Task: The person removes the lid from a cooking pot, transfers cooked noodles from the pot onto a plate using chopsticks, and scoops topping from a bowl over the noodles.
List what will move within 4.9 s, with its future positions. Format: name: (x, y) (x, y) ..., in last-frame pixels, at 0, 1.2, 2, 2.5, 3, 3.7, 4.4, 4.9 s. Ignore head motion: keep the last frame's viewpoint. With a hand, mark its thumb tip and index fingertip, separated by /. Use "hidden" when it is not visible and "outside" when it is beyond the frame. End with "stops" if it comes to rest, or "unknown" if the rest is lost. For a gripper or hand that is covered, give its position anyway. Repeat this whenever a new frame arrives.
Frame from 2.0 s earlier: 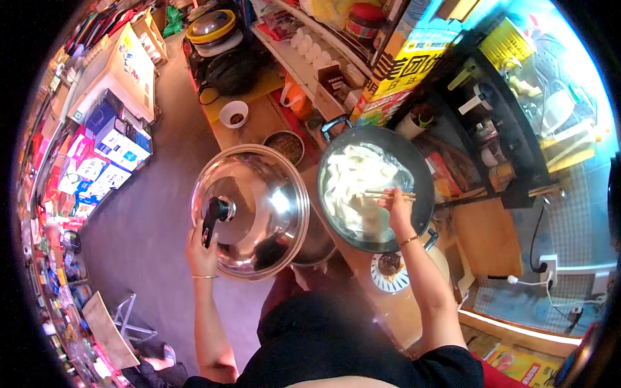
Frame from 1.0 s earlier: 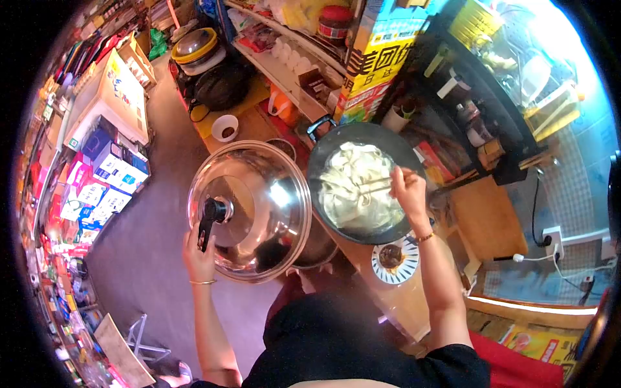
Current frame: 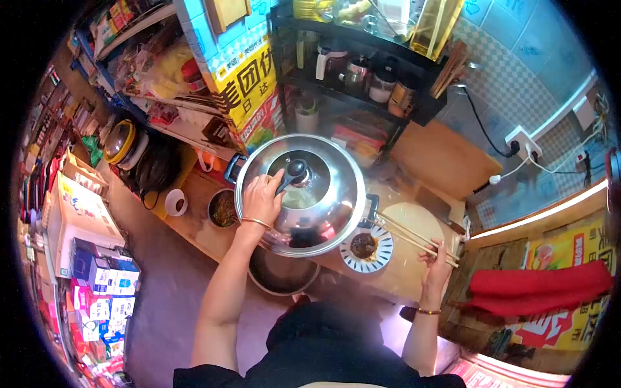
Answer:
pair of wooden chopsticks: (417, 241) (402, 243) (341, 277) (339, 276) (337, 277) (332, 282) (328, 282) (327, 281)
right hand: (444, 242)/(432, 240) (435, 254)/(422, 251) (377, 271)/(365, 274) (369, 272)/(357, 273) (365, 272)/(353, 274) (356, 275)/(346, 277) stops

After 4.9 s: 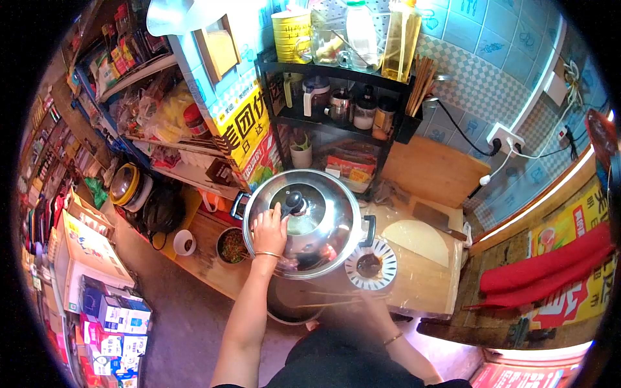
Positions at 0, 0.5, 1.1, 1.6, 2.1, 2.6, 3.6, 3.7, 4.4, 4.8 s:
pair of wooden chopsticks: (336, 299) (336, 299) (335, 300) (335, 302) (335, 302) (335, 302) (344, 293) (346, 293) (364, 284) hidden
right hand: (363, 289)/(353, 293) (362, 289)/(352, 293) (356, 292)/(350, 291) (358, 291)/(350, 295) (357, 290)/(349, 295) (357, 290)/(348, 295) (367, 283)/(358, 288) (368, 282)/(359, 287) (380, 271)/(373, 274) (369, 266)/(377, 242)

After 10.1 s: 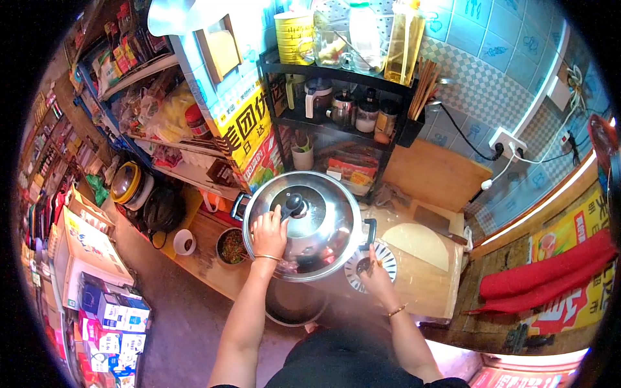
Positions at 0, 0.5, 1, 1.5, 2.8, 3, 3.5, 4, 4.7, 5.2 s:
steel pot lid with black handle: (302, 226) (302, 226) (302, 226) (302, 226) (302, 226) (302, 226) (302, 226) (301, 223) (205, 300) (260, 301)
pair of wooden chopsticks: hidden hidden hidden hidden hidden hidden hidden hidden (325, 230) (290, 222)
wide white noodles: hidden hidden hidden hidden hidden hidden hidden hidden (291, 233) (279, 239)
left hand: (285, 222)/(278, 206) (286, 221)/(278, 206) (286, 221)/(278, 206) (286, 221)/(278, 207) (287, 222)/(276, 206) (287, 222)/(276, 207) (286, 223)/(275, 207) (284, 224)/(274, 209) (192, 325)/(180, 317) (253, 310)/(245, 304)
right hand: (364, 273)/(375, 245) (363, 273)/(375, 246) (363, 273)/(375, 245) (364, 272)/(376, 244) (362, 272)/(376, 245) (362, 272)/(376, 246) (363, 273)/(376, 246) (363, 272)/(375, 245) (329, 227)/(329, 231) (289, 215)/(291, 216)

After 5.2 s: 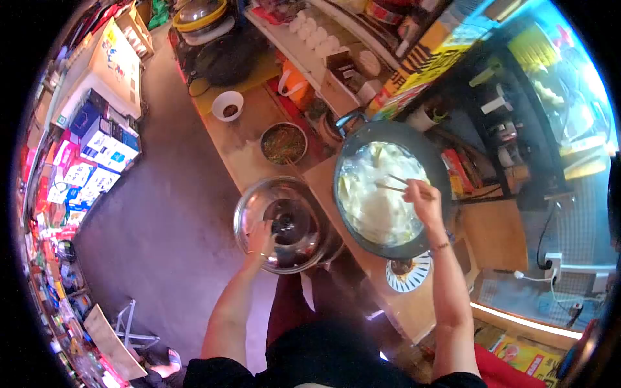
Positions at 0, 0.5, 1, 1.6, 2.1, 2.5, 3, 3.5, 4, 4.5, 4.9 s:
steel pot lid with black handle: (282, 224) (303, 220) (312, 226) (311, 243) stops
pair of wooden chopsticks: (405, 187) (400, 199) (422, 229) (419, 261) (415, 242) (426, 196) (421, 201) (415, 210) (400, 205) (388, 203) (418, 204)
white plate with blue stripes: (407, 269) (407, 269) (407, 269) (405, 270) (400, 268) (358, 293) (282, 281) (271, 263) (264, 249) (256, 226) (273, 216)
wide white noodles: (378, 193) (370, 184) (390, 197) (412, 206) (412, 206) (397, 190) (386, 195) (380, 188) (371, 182) (367, 188) (390, 190)
left hand: (274, 235)/(270, 222) (305, 235)/(304, 223) (317, 236)/(315, 226) (394, 272)/(389, 255) (378, 278)/(381, 271) (337, 310)/(340, 297) (256, 300)/(263, 279) (243, 283)/(253, 261) (237, 270)/(245, 248) (225, 241)/(236, 222) (242, 225)/(255, 212)
right hand: (412, 183)/(408, 182) (414, 214)/(412, 210) (427, 237)/(427, 233) (427, 266)/(427, 260) (419, 246)/(416, 241) (427, 191)/(425, 186) (432, 200)/(427, 198) (428, 204)/(417, 202) (417, 201)/(403, 200) (417, 221)/(405, 214) (450, 229)/(437, 223)

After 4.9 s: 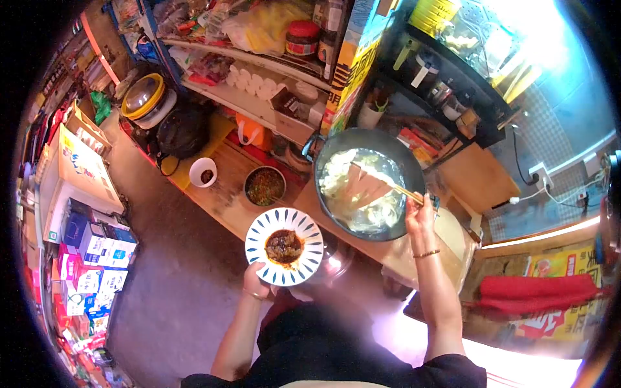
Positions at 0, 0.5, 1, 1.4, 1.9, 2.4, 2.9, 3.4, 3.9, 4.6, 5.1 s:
pair of wooden chopsticks: (393, 186) (424, 165) (440, 142) (456, 113) (358, 205) (374, 209) (376, 184) (368, 195) (367, 195) (371, 189) (360, 207)
white plate with blue stripes: (284, 246) (291, 244) (290, 244) (289, 237) (283, 236) (284, 232) (289, 224) (291, 225) (291, 230) (291, 235) (288, 239)
wide white noodles: (365, 186) (383, 173) (396, 157) (403, 138) (324, 216) (306, 224) (306, 222) (317, 217) (323, 214) (325, 212) (308, 227)
left hand: (263, 263)/(269, 250) (270, 255)/(275, 245) (274, 251)/(275, 240) (275, 240)/(277, 231) (275, 236)/(277, 229) (271, 236)/(275, 229) (268, 238)/(278, 229) (270, 238)/(276, 230) stops
right hand: (428, 194)/(415, 194) (460, 177)/(446, 175) (481, 163)/(467, 161) (502, 144)/(489, 141) (400, 206)/(386, 209) (393, 205)/(386, 204) (390, 173)/(381, 179) (391, 186)/(384, 190) (397, 192)/(389, 195) (410, 191)/(401, 194) (393, 197)/(381, 204)

